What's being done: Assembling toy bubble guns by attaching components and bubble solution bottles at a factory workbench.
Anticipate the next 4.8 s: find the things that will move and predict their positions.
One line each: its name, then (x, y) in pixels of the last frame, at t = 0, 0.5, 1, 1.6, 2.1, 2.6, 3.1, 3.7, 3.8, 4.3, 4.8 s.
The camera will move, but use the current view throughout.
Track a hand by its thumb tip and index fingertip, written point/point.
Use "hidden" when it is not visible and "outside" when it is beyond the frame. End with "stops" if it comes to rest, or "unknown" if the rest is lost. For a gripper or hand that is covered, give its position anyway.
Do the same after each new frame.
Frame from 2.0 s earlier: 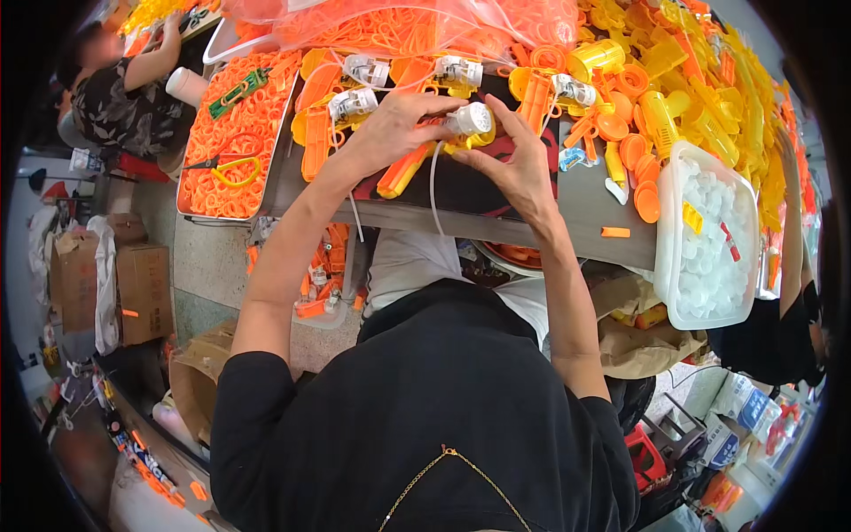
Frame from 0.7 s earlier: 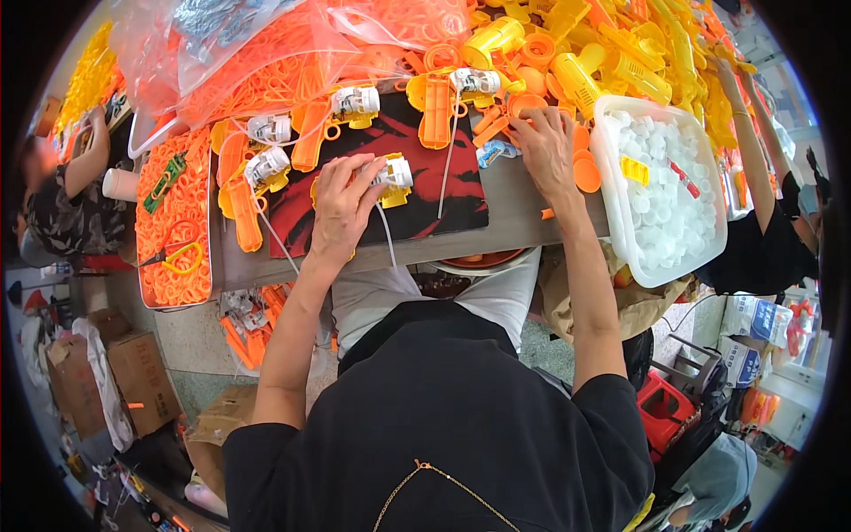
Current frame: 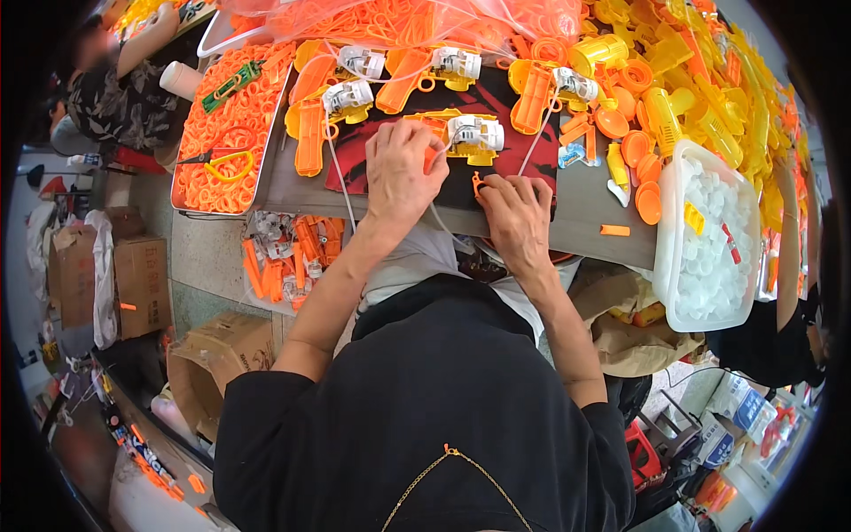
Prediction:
yellow and orange bubble gun assembly: (449, 136) (447, 137) (445, 139) (438, 132) (430, 128) (427, 135) (560, 191) (585, 149) stops
yellow gun half-shell: hidden hidden hidden hidden hidden hidden hidden (683, 104) (677, 102) (721, 80) (544, 90)
small orange ring trigger: (479, 185) (447, 161) (450, 163) (440, 162) (436, 162) (431, 161) (570, 214) (603, 153) (603, 153) (603, 153) hidden
left hand: (439, 157)/(431, 140) (443, 143)/(433, 133) (449, 147)/(433, 133) (446, 139)/(438, 123) (447, 164)/(452, 147) (416, 134)/(421, 114) (510, 167)/(523, 144) (530, 158)/(528, 127) (532, 158)/(529, 128) (534, 157)/(531, 127) (498, 150)/(503, 110)
right hand: (484, 202)/(484, 192) (453, 181)/(450, 161) (474, 191)/(450, 163) (473, 155)/(470, 122) (464, 149)/(467, 124) (433, 168)/(453, 110) (583, 212)/(587, 161) (647, 120)/(650, 89) (652, 127)/(664, 108) (727, 95)/(716, 80) (602, 86)/(549, 82)

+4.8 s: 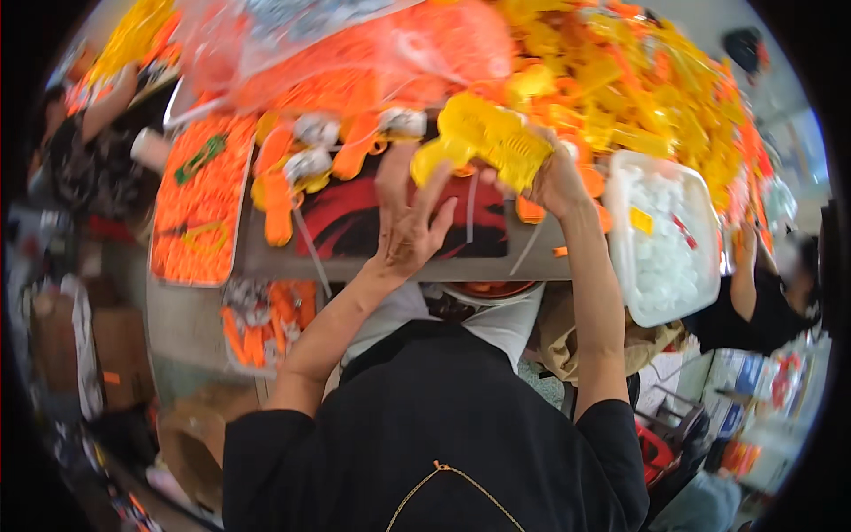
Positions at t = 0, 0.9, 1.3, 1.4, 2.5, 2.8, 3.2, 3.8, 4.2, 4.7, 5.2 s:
yellow gun half-shell: (481, 138) (384, 190) (384, 190) (384, 190) (384, 190) (384, 190) (390, 185) (410, 177) (391, 190) (398, 184) (399, 193)
orange battery grip wired to white motor: hidden hidden (258, 324) (254, 323) (468, 276) (512, 233) (465, 226) (500, 216) (500, 216) (487, 209) (500, 213)
left hand: (447, 199)/(447, 164) (274, 318)/(264, 314) (268, 313)/(248, 313) (264, 317)/(243, 316) (374, 215)/(362, 188) (358, 193)/(351, 166) (379, 189)/(372, 167) (391, 184)/(394, 162) (384, 189)/(378, 168) (403, 196)/(397, 198) (466, 168)/(469, 157)
right hand: (534, 123)/(486, 128) (463, 177)/(462, 153) (465, 176)/(463, 153) (464, 175)/(460, 154) (530, 205)/(492, 188) (463, 186)/(470, 191) (420, 195)/(420, 196) (424, 196)/(432, 191) (406, 207)/(425, 203) (506, 226)/(516, 196) (503, 225)/(516, 207)

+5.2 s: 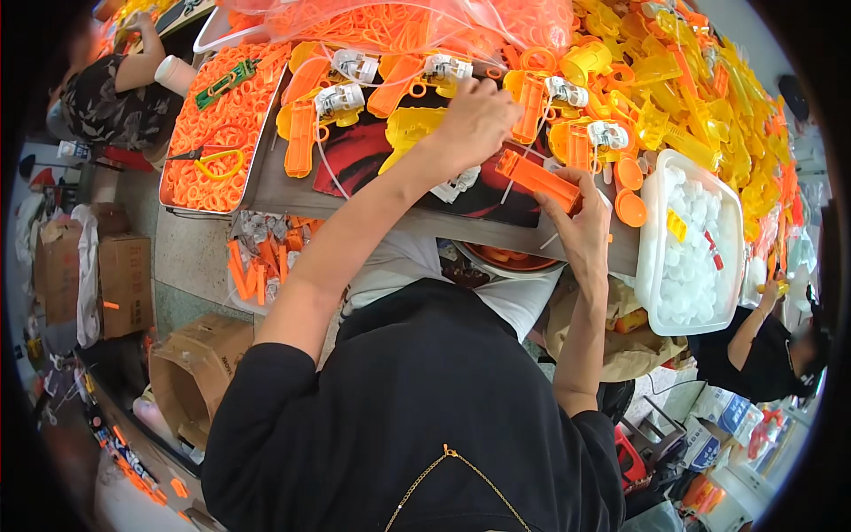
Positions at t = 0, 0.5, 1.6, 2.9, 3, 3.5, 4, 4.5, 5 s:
yellow gun half-shell: (416, 130) (416, 130) (416, 130) (416, 130) (416, 130) (416, 130) (416, 132) (418, 132) (437, 138)
orange battery grip wired to white motor: (539, 181) (535, 185) (430, 166) (408, 152) (407, 156) (410, 150) (410, 148) stops
left hand: (508, 129)/(513, 117) (497, 140)/(510, 118) (432, 178)/(411, 127) (409, 180)/(420, 157) (406, 179)/(417, 155) (408, 178)/(419, 152) (417, 173)/(420, 151) (417, 178)/(423, 153) (416, 169)/(419, 147)
right hand: (539, 195)/(555, 180) (539, 197)/(552, 179) (490, 208)/(507, 189) (475, 166)/(486, 146) (476, 168)/(486, 157) (449, 145)/(458, 140) (448, 140)/(446, 124) (445, 144)/(436, 126) (473, 184)/(491, 156)

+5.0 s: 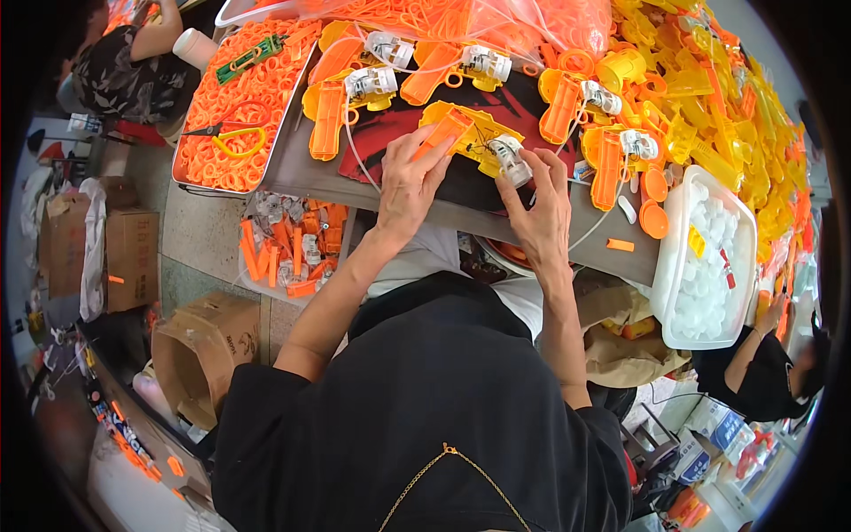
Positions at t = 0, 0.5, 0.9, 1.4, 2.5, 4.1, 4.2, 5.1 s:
yellow gun half-shell: (471, 132) (474, 133) (483, 148) (475, 141) (471, 135) (491, 137) (491, 137) (482, 136)
orange battery grip wired to white motor: (443, 134) (447, 135) (457, 136) (435, 148) (419, 150) (429, 155) (429, 155) (439, 147)
left hand: (447, 161)/(452, 138) (448, 162)/(455, 141) (483, 138)/(483, 129) (449, 99)/(435, 103) (458, 130)/(461, 94) (463, 125)/(485, 98) (464, 124)/(487, 97) (476, 128)/(496, 97)
right hand: (505, 181)/(525, 155) (511, 180)/(526, 155) (509, 173)/(524, 148) (510, 178)/(522, 150) (466, 153)/(467, 145) (480, 159)/(509, 95) (480, 158)/(509, 94) (475, 149)/(519, 94)

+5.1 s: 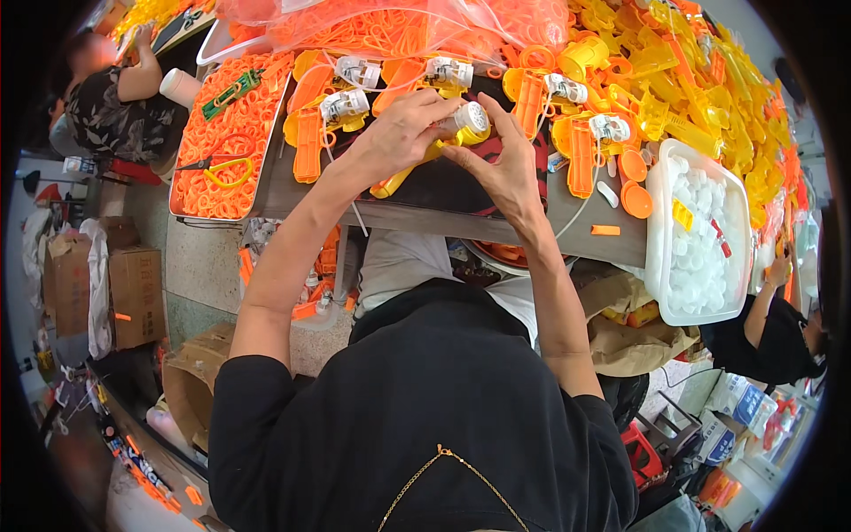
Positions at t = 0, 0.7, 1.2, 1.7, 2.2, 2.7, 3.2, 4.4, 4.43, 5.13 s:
orange battery grip wired to white motor: (412, 157) (425, 155) (423, 150) (422, 148) (445, 142) (445, 149) (439, 152) (427, 166) (426, 166) (420, 176)
small orange ring trigger: hidden hidden hidden hidden hidden hidden (503, 65) (475, 185) (469, 182) (442, 162)
left hand: (445, 134)/(459, 102) (450, 144)/(444, 138) (456, 173)/(459, 158) (433, 161)/(446, 146) (446, 165)/(468, 143) (439, 168)/(463, 143) (444, 169)/(464, 144) (435, 153)/(426, 146) (435, 153)/(425, 146) (448, 147)/(425, 137)
right hand: (445, 154)/(481, 96) (466, 183)/(471, 139) (470, 180)/(473, 139) (470, 158)/(474, 137) (477, 166)/(480, 138) (497, 79)/(497, 73) (511, 60)/(505, 49) (478, 202)/(483, 188) (474, 201)/(479, 187) (460, 186)/(443, 161)

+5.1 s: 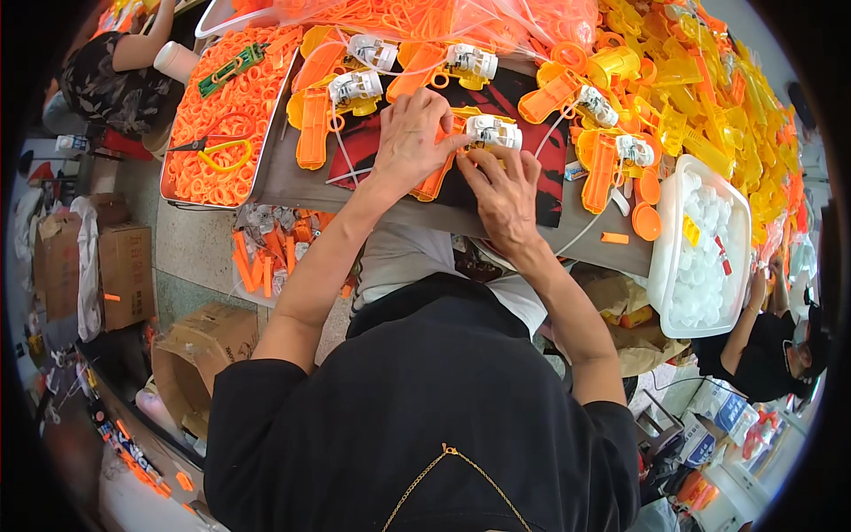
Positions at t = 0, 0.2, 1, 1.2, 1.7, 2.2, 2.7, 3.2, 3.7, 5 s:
yellow gun half-shell: (461, 128) (467, 130) (404, 115) (394, 120) stops
orange battery grip wired to white motor: (436, 168) (440, 170) (394, 128) (389, 145) stops
small orange ring trigger: (461, 156) (462, 159) (411, 143) stops
yellow gun half-shell: (614, 65) (614, 65) (614, 65) (614, 65) (596, 63) (603, 60) (611, 56) stops
yellow gun half-shell: hidden hidden hidden hidden hidden hidden hidden (625, 22) (619, 6) (510, 150)
left hand: (465, 139)/(442, 127) (467, 137)/(446, 123) (416, 141)/(416, 102) (509, 175)/(524, 138) (531, 211)/(544, 152) (532, 211)/(540, 152) (528, 205)/(539, 153) unknown
right hand: (476, 181)/(460, 153) (462, 193)/(457, 161) (531, 160)/(541, 139) (604, 96)/(611, 85) (615, 57)/(626, 66) (626, 13)/(635, 15) (665, 47)/(662, 45) (631, 38)/(630, 35) (620, 25)/(623, 23) (566, 149)/(568, 127)

